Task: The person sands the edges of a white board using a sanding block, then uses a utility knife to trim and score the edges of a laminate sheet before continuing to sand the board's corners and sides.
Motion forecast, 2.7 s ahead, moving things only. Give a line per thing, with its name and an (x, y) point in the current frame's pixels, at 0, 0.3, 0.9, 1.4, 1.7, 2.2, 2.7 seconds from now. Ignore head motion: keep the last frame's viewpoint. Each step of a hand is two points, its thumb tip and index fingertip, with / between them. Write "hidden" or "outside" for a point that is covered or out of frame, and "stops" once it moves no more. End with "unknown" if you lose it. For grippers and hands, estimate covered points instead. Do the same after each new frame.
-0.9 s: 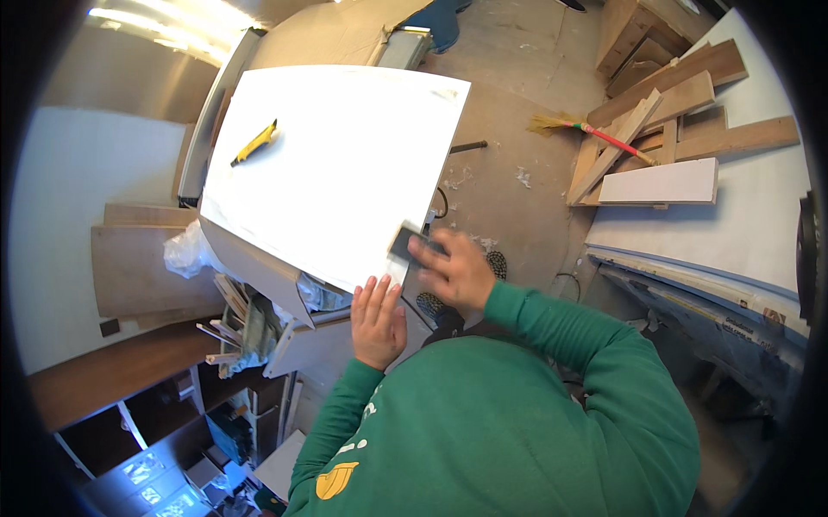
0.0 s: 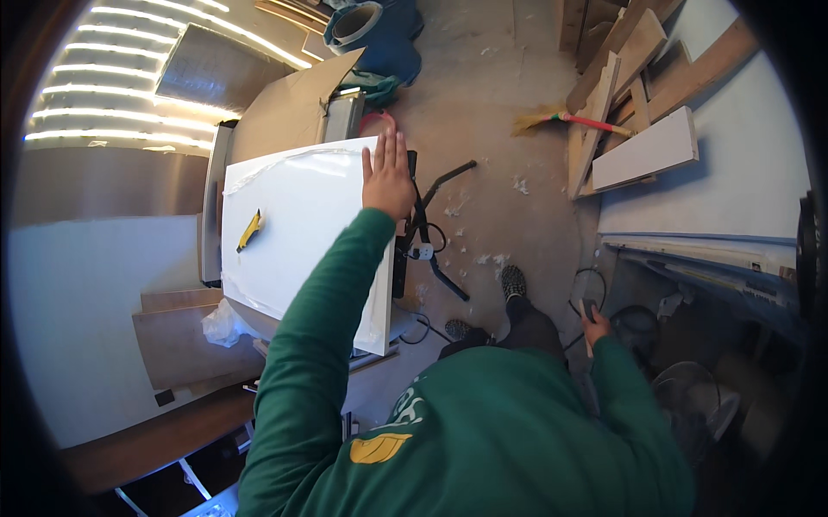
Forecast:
wooden sanding block with dark sandpaper: (589, 323) (609, 330) (565, 258) (474, 165) (444, 144) (436, 126) (452, 102)
left hand: (400, 175)/(394, 138) (392, 112)/(390, 120) (407, 163)/(404, 132) (394, 319)/(391, 284) (401, 356)/(372, 337) (384, 346)/(396, 338) (389, 341)/(400, 334)
right hand: (580, 312)/(590, 301) (608, 319)/(617, 309) (558, 249)/(562, 237) (467, 159)/(465, 139) (436, 137)/(438, 120) (437, 147)/(424, 116) (444, 117)/(436, 92)

